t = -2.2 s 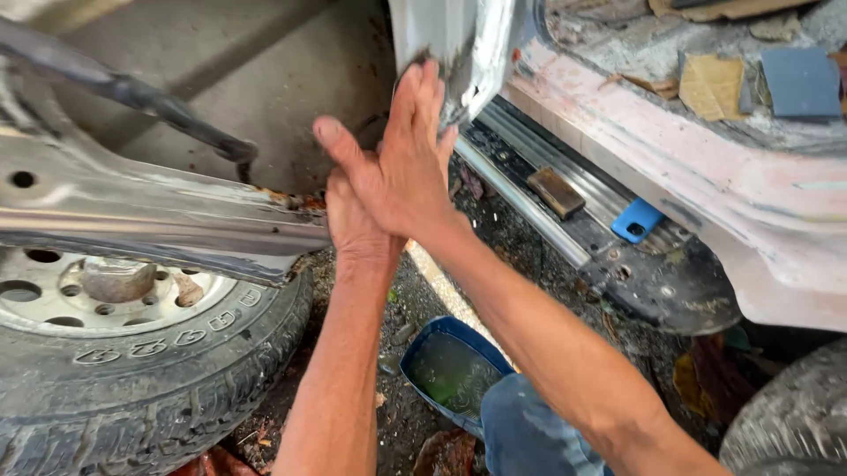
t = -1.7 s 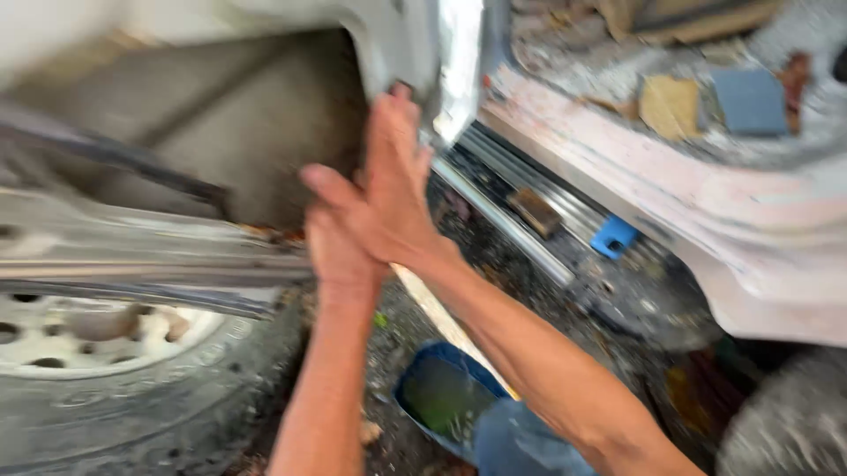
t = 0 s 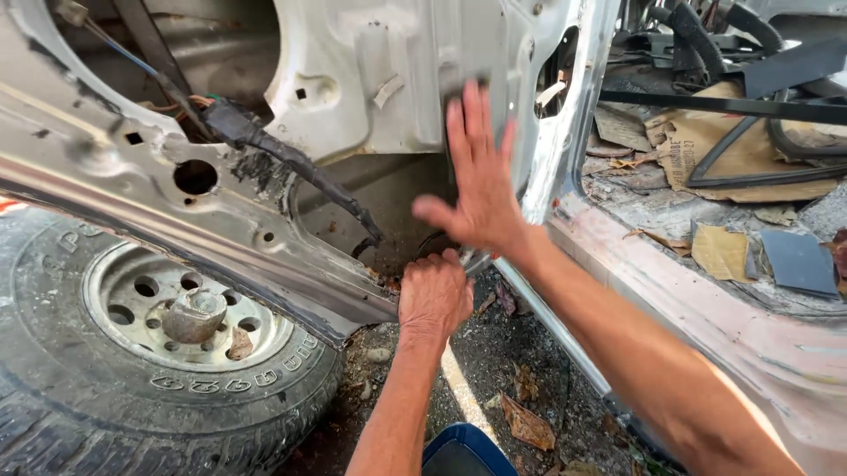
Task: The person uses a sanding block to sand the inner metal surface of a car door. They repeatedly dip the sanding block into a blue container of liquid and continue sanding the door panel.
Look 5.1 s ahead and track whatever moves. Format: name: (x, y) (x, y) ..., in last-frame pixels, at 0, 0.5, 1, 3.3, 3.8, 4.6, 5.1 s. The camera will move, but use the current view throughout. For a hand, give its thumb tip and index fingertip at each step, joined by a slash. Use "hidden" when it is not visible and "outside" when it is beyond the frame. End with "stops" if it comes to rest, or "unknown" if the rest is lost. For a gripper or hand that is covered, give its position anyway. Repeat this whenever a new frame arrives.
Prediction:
dark gray sanding block: (463, 122) hidden hidden hidden (425, 108) (419, 133) (412, 146)

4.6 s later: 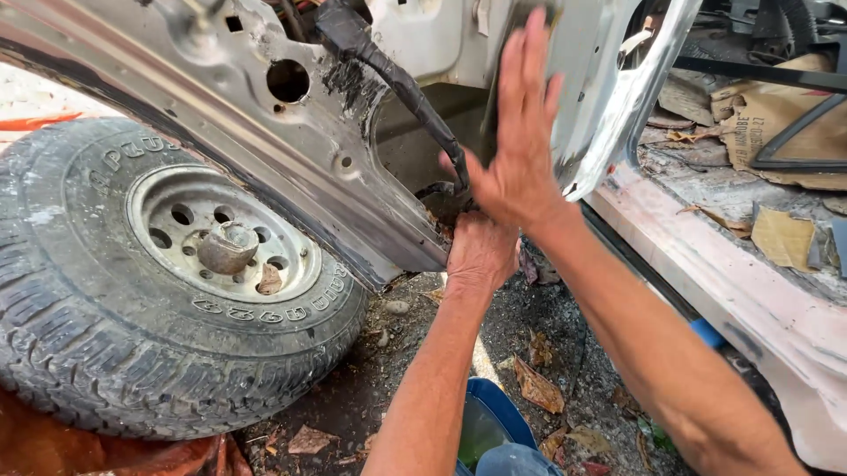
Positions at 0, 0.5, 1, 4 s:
dark gray sanding block: (523, 56) (508, 73) (510, 65) (545, 58)
right hand: (450, 150)/(510, 41) (457, 150)/(494, 48) (458, 145)/(505, 30) (476, 165)/(524, 53)

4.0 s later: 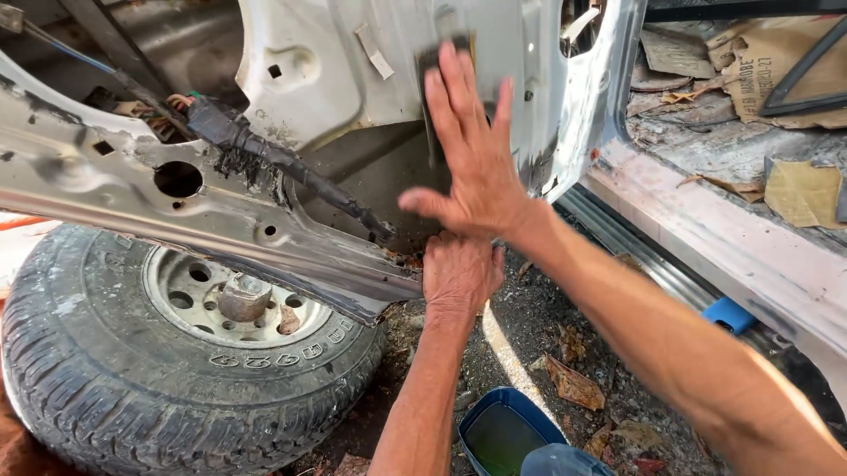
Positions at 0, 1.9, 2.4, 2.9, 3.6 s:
dark gray sanding block: (447, 82) hidden hidden (442, 121) (448, 140)

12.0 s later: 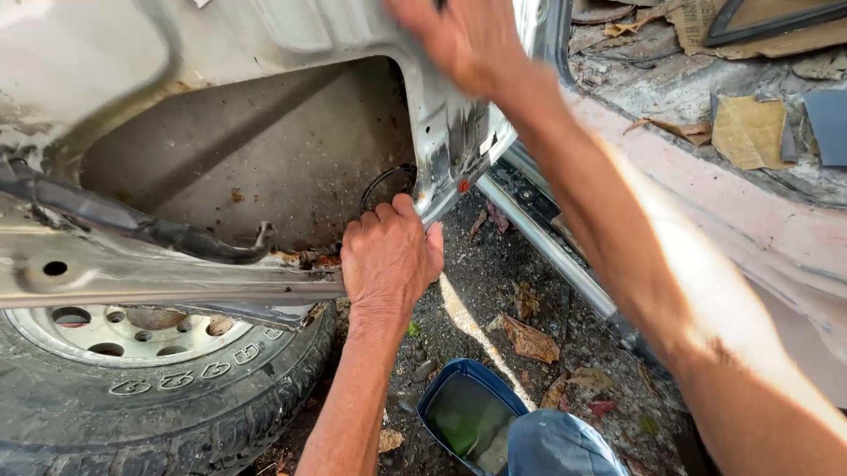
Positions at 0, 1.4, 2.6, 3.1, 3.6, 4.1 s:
dark gray sanding block: hidden (518, 120) hidden (474, 2) (465, 24) (489, 40)

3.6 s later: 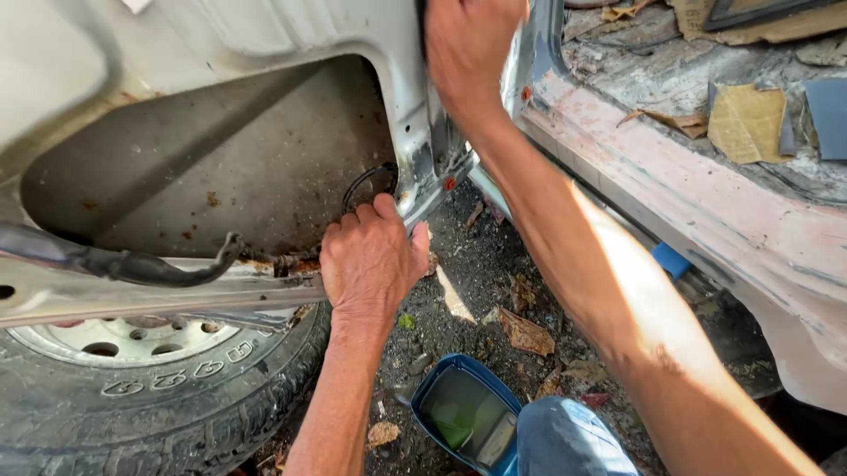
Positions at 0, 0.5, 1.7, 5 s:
dark gray sanding block: (434, 13) (462, 30) (465, 98) hidden
right hand: outside/(447, 29) outside (431, 125)/(439, 71) (274, 30)/outside

